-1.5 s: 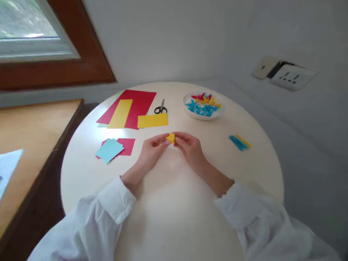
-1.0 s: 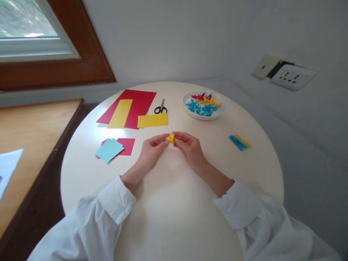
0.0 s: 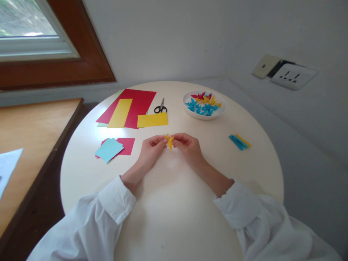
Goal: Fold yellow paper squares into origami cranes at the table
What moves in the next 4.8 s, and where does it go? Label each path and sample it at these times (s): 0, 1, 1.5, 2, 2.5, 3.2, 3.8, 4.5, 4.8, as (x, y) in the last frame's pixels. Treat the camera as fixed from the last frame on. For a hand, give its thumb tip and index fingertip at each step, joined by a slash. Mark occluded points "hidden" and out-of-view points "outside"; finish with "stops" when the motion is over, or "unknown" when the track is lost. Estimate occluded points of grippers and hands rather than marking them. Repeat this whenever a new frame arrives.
left hand: (169, 140)/(170, 139) (169, 140)/(170, 141) (169, 140)/(169, 143) (171, 144)/(168, 146) (176, 147)/(172, 150) (171, 142)/(169, 153) (171, 142)/(168, 152) (164, 139)/(164, 147) (163, 138)/(164, 145)
right hand: (172, 141)/(172, 138) (171, 141)/(172, 140) (172, 140)/(172, 140) (174, 139)/(174, 142) (171, 139)/(170, 140) (169, 138)/(172, 145) (171, 139)/(174, 147) (176, 137)/(179, 151) (176, 136)/(177, 148)

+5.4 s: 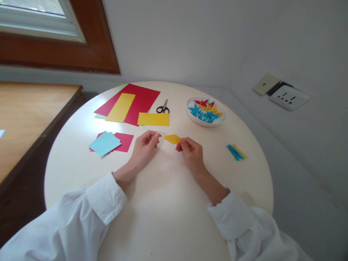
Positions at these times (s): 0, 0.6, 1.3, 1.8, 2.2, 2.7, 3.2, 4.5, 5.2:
folded yellow origami paper: (173, 139) (169, 145) stops
left hand: (159, 134)/(160, 139) (162, 140)/(157, 151) (162, 139)/(159, 150) (162, 139)/(156, 151) (162, 139)/(156, 150) (162, 139)/(157, 150) (162, 139)/(157, 150) (164, 138)/(160, 152) (173, 149)/(171, 140)

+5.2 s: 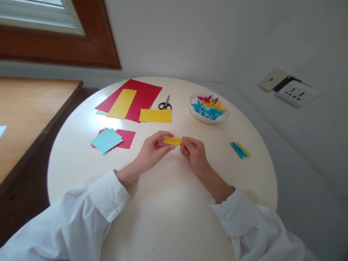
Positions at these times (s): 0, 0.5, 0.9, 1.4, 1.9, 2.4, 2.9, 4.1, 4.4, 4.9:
left hand: (176, 146)/(174, 136) (172, 142)/(171, 142) (172, 144)/(169, 144) (171, 146)/(171, 145) (173, 145)/(172, 141) (169, 141)/(170, 141) (171, 144)/(172, 140) (172, 144)/(171, 145) stops
right hand: (182, 136)/(185, 150) (179, 140)/(183, 132) (177, 140)/(179, 131) (178, 139)/(178, 131) (177, 141)/(177, 139) (172, 147)/(173, 144) (174, 144)/(175, 142) stops

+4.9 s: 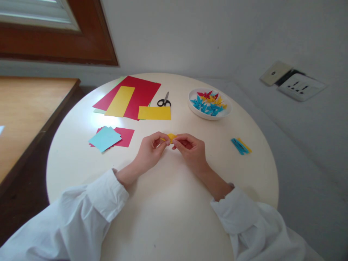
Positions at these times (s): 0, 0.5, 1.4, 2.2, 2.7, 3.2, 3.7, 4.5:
left hand: (169, 142)/(170, 143) (170, 142)/(169, 142) (170, 141)/(168, 142) (171, 141)/(162, 141) (172, 141)/(162, 138) (173, 141)/(163, 135) (173, 141)/(167, 137) (172, 140)/(171, 142)

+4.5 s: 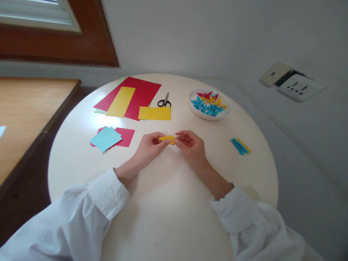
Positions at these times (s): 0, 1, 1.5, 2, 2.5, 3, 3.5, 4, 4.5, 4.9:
folded yellow origami paper: (169, 139) (169, 141) (172, 146) (173, 145) (174, 146) (172, 142) (169, 136) (169, 139) stops
left hand: (172, 140)/(171, 142) (171, 141)/(167, 146) (172, 146)/(171, 150) (174, 145)/(172, 150) (173, 147)/(169, 152) (173, 139)/(170, 142) (167, 135)/(166, 133) (166, 139)/(167, 138) (168, 142)/(170, 141) (171, 142)/(171, 141)
right hand: (173, 141)/(177, 135) (172, 140)/(176, 132) (169, 142)/(173, 143) (173, 139)/(175, 141) (173, 140)/(178, 146) (174, 138)/(176, 142) (172, 142)/(171, 131) (171, 144)/(170, 142) stops

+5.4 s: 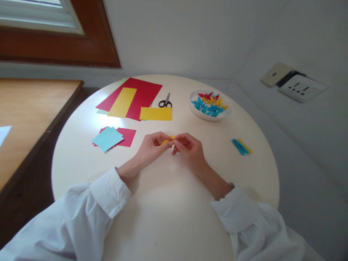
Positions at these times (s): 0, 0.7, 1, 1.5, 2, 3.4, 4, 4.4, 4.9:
folded yellow origami paper: (171, 139) (172, 138) (171, 138) (171, 137) (171, 138) (173, 139) (174, 139) (178, 145) (179, 147)
left hand: (175, 143)/(174, 142) (174, 142)/(172, 144) (174, 143)/(172, 143) (172, 142)/(170, 144) (172, 142)/(169, 143) (175, 141)/(162, 143) (175, 142)/(170, 149) (177, 146)/(173, 153) (176, 145)/(176, 155)
right hand: (173, 141)/(175, 141) (173, 140)/(175, 142) (173, 140)/(174, 142) (174, 141)/(173, 142) (174, 141)/(173, 141) (171, 141)/(174, 143) (173, 141)/(175, 143) (175, 139)/(177, 153) (174, 139)/(176, 154)

